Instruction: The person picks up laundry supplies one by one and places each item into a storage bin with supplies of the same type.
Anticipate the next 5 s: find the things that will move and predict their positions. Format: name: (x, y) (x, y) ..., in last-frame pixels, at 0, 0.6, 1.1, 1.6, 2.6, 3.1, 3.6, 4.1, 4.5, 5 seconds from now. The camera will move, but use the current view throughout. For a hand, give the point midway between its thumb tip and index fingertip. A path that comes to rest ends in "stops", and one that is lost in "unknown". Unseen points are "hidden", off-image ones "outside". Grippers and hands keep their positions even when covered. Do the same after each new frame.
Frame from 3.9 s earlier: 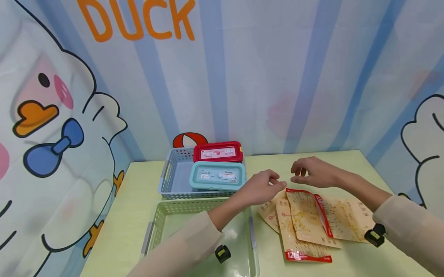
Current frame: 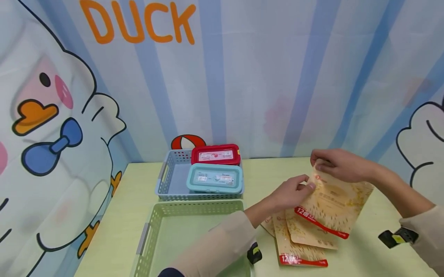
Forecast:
beige laundry pouch with red stripe: (334, 202) (324, 194) (309, 177) (283, 154) (256, 148) (243, 151) (234, 157) (226, 166) (224, 180) (222, 204)
left hand: (307, 183) (297, 178) (286, 162) (262, 146) (234, 144) (217, 140) (209, 146) (206, 155) (206, 167) (208, 193)
right hand: (306, 165) (296, 157) (295, 150) (299, 137) (278, 140) (265, 141) (256, 143) (251, 150) (247, 160) (242, 182)

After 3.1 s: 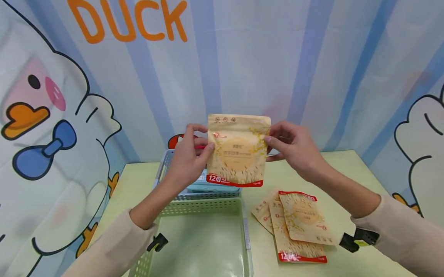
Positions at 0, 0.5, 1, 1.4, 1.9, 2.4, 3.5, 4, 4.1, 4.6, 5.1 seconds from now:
beige laundry pouch with red stripe: (237, 150) (229, 156) (221, 166) (220, 179) (219, 204) (215, 224) (212, 228) (214, 230) (214, 231) (214, 236) (215, 236)
left hand: (212, 139) (204, 145) (203, 154) (202, 167) (205, 192) (204, 208) (205, 215) stops
right hand: (261, 139) (252, 141) (247, 148) (244, 158) (240, 180) (236, 198) (229, 204) (224, 206) stops

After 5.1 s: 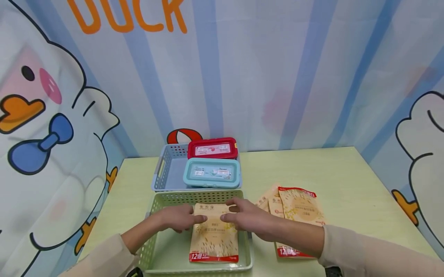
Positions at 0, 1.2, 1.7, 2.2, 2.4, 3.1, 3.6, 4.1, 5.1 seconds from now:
beige laundry pouch with red stripe: (214, 232) (221, 241) stops
beige laundry pouch with red stripe: (302, 210) (302, 210) (302, 210) (302, 210) (302, 210) (302, 210) (302, 210) (302, 210) (307, 219)
left hand: (206, 214) (215, 170) (220, 168) (229, 175) (234, 179) (263, 190) (276, 196) (279, 212) (278, 217)
right hand: (222, 204) (238, 173) (254, 169) (264, 169) (268, 170) (281, 172) (288, 184) (298, 204) (316, 214)

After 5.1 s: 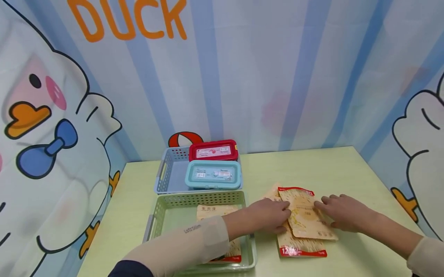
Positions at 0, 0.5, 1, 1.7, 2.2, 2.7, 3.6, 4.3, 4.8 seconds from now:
beige laundry pouch with red stripe: (305, 213) (297, 209) (294, 204) (294, 193) (293, 181) (291, 170) (279, 159) (270, 153) (265, 153)
left hand: (280, 216) (272, 209) (269, 200) (269, 185) (268, 177) (265, 166) (254, 154) (245, 147) (237, 145)
right hand: (316, 213) (310, 208) (306, 203) (302, 195) (303, 183) (302, 172) (294, 156) (283, 149) (278, 148)

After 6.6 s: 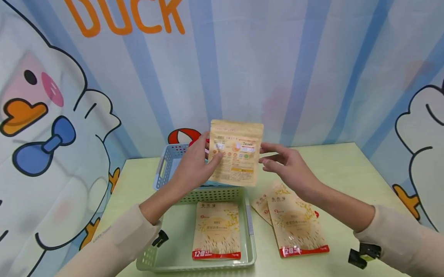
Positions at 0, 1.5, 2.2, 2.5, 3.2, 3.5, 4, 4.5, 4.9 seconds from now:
beige laundry pouch with red stripe: (234, 153) (219, 192) (220, 214) (218, 217) (215, 222) (216, 227) (217, 228) (219, 229) (226, 233)
left hand: (219, 142) (206, 179) (214, 199) (214, 202) (212, 209) (212, 215) (210, 217) (207, 211) (212, 190)
right hand: (259, 151) (242, 181) (238, 198) (237, 201) (233, 203) (231, 205) (232, 205) (234, 202) (238, 193)

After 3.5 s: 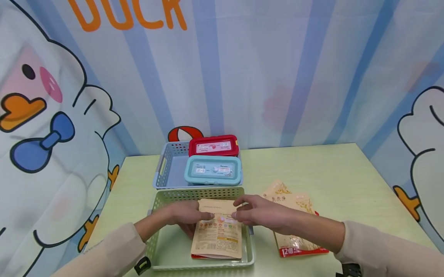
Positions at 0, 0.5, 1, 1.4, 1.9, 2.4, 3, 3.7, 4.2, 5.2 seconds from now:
beige laundry pouch with red stripe: (218, 229) (219, 229) (221, 230) (229, 236) stops
left hand: (212, 214) (210, 216) (207, 210) (212, 189) (220, 173) unknown
right hand: (231, 204) (232, 204) (235, 202) (238, 192) (244, 180) (250, 173) (255, 169) (267, 169) (276, 173) (288, 195)

